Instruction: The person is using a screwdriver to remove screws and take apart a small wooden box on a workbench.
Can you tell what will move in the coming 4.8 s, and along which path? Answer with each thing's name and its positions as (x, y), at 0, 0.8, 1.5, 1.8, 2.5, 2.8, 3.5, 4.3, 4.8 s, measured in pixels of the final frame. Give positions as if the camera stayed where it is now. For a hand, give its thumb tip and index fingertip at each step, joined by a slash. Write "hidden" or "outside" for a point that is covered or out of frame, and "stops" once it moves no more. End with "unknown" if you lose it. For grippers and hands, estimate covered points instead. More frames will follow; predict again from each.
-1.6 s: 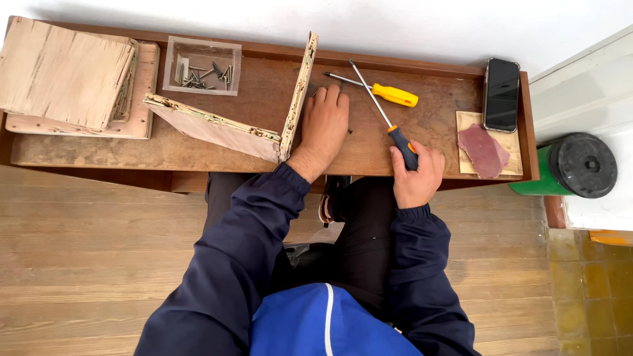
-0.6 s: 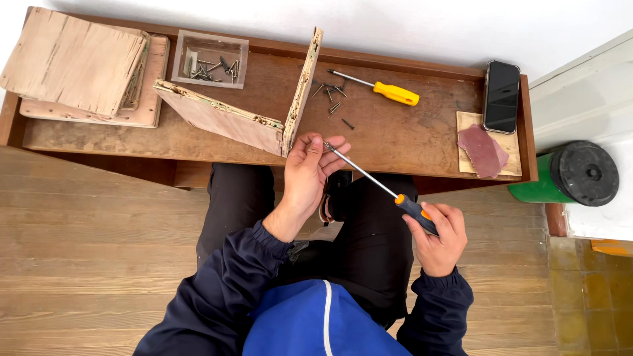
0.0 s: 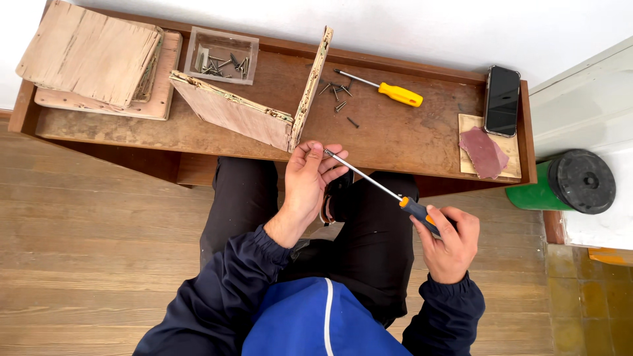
black and orange screwdriver: (404, 202) (406, 189) (398, 181) (397, 180) (393, 173) (398, 169) stops
small metal screw: (325, 151) (310, 136) (306, 134) stops
left hand: (314, 145)/(319, 145) (319, 143)/(328, 138) (304, 140)/(325, 135) (262, 145)/(276, 145) (281, 119)/(271, 114) stops
right hand: (416, 213)/(428, 206) (416, 198)/(432, 187) (411, 190)/(425, 179) (408, 188)/(423, 177) (414, 189)/(426, 171) (447, 185)/(449, 177) (455, 179)/(449, 161) (463, 185)/(460, 157) (457, 182)/(465, 157)

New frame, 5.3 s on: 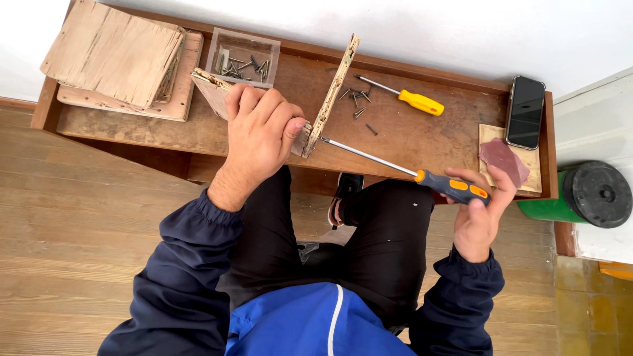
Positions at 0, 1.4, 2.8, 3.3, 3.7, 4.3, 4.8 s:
black and orange screwdriver: (419, 176) (418, 179) (416, 183) (415, 180) (414, 181) (414, 187) (411, 185)
right hand: (482, 198)/(486, 171) (486, 200)/(481, 178) (479, 211)/(479, 186) (473, 212)/(478, 183) (466, 210)/(481, 184) (474, 209)/(462, 194) (470, 210)/(453, 196)

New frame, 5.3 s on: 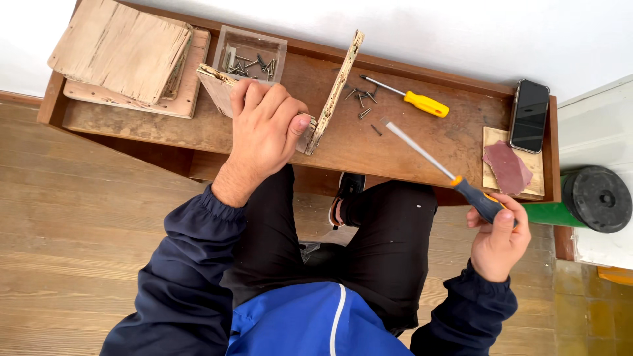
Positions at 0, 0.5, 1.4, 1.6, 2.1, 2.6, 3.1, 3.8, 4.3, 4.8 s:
black and orange screwdriver: (456, 181) (461, 155) (453, 154) (454, 155) (453, 161) stops
L-shaped joined plywood panels: (313, 128) (313, 123) (331, 128) (331, 128) (331, 128) (331, 128) (322, 121) (339, 128) (338, 135) (342, 134)
square plywood panel: (119, 51) (119, 51) (119, 51) (119, 51) (112, 42) (65, 39) (74, 115) (172, 143) (186, 173) (201, 198)
left hand: (306, 119)/(301, 115) (333, 135)/(299, 118) (216, 134)/(209, 116) (160, 111)/(145, 88) (167, 98)/(148, 75) (54, 88)/(34, 61) outside (74, 152)/(74, 145) (102, 164)/(92, 160) (167, 168)/(157, 164)
right hand: (506, 210)/(491, 198) (459, 186)/(484, 179) (444, 187)/(465, 173) (443, 190)/(466, 177) (433, 198)/(456, 186) (328, 141)/(357, 109) (314, 127)/(334, 112) (348, 125)/(350, 117) (358, 118)/(357, 120) (358, 117)/(355, 118)

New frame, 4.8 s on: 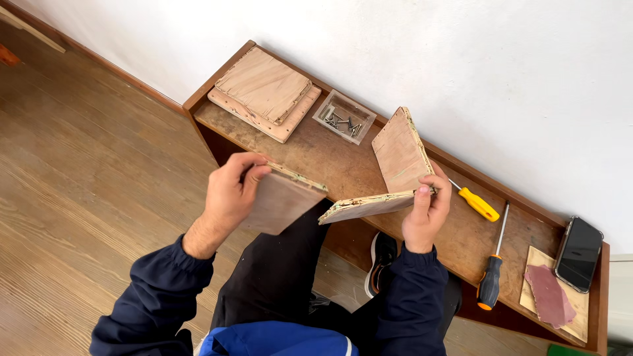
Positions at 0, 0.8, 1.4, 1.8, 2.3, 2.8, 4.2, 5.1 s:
L-shaped joined plywood panels: (408, 193) (417, 178) (430, 155) (417, 142) (412, 134) (412, 134) (395, 131) (368, 123)
square plywood panel: (280, 198) (290, 210) (277, 211) (281, 201) (305, 201) (338, 193) (363, 183) (367, 190)
left hand: (268, 166)/(262, 161) (269, 177)/(266, 176) (236, 169)/(236, 168) (223, 164)/(226, 162) (241, 168)/(245, 168) (277, 151)/(282, 148) (333, 143)/(330, 132) (325, 161)/(317, 156)
right hand: (426, 184)/(422, 185) (340, 203)/(380, 195) (428, 206)/(443, 187) (439, 192)/(449, 177) (446, 231)/(477, 220) (338, 227)/(354, 209) (360, 207)/(364, 198) (369, 204)/(374, 197)

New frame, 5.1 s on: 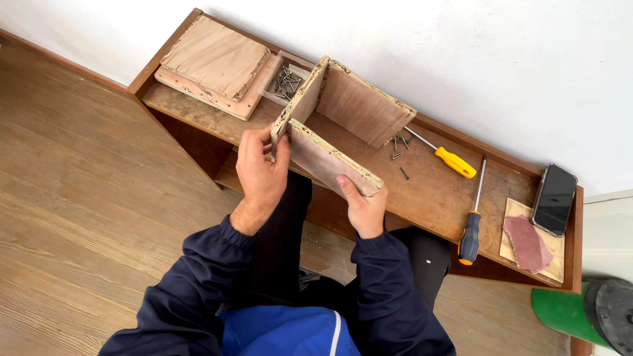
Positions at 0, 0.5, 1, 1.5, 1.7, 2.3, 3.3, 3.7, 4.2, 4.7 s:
L-shaped joined plywood panels: (322, 87) (323, 87) (328, 86) (329, 84) (331, 87) (308, 126) (304, 139) (304, 126) (299, 118) (298, 107)
square plywood panel: (331, 161) (363, 169) (370, 168) (369, 168) (369, 171) (389, 179) (384, 133) (384, 109) (382, 102) (380, 96)
left hand: (285, 136)/(274, 130) (316, 159)/(300, 139) (322, 160)/(308, 140) (322, 159)/(332, 116) (324, 172)/(340, 138) (350, 235)/(350, 200) (396, 199)/(380, 179) (400, 166)/(384, 151) (384, 169)/(392, 136) (378, 168)/(381, 141)
right hand: (337, 176)/(342, 168) (389, 174)/(389, 169) (415, 171)/(405, 173) (428, 174)/(408, 176) (428, 178)/(421, 168) (438, 163)/(404, 150) (419, 176)/(399, 132) (395, 177)/(387, 140) (362, 170)/(381, 140) (362, 167)/(372, 147)

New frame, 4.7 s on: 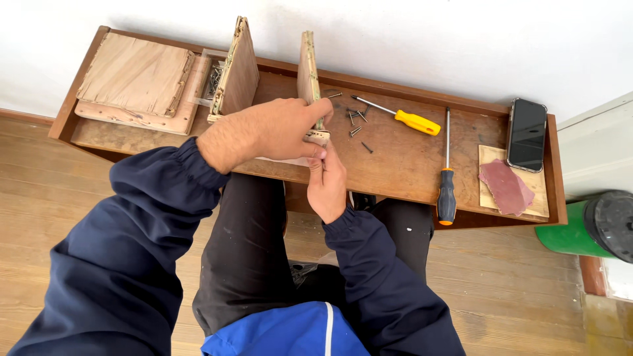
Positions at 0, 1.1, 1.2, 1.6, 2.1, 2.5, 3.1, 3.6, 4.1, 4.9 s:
L-shaped joined plywood panels: (223, 111) (248, 169) (245, 169) (273, 172) (256, 146) (267, 152) (273, 182) (261, 172) (242, 169) (232, 169)
square plywood panel: (309, 75) (314, 69) (313, 68) (320, 72) (323, 79) (322, 81) (296, 68) (285, 57) (280, 39) (266, 45)
left hand: (324, 154)/(321, 124) (335, 109)/(330, 110) (332, 105)/(332, 103) (352, 111)/(354, 100) (373, 117)/(363, 113) (383, 109)/(366, 108) (345, 105)/(327, 104) (312, 101)/(315, 81) (309, 108)/(313, 92) (303, 111)/(313, 103)
right hand: (313, 155)/(319, 131) (318, 150)/(324, 131) (319, 150)/(324, 132) (338, 150)/(342, 133) (360, 150)/(357, 132) (371, 144)/(363, 127) (332, 143)/(339, 118) (321, 134)/(330, 109) (310, 138)/(322, 116) (304, 140)/(313, 114)

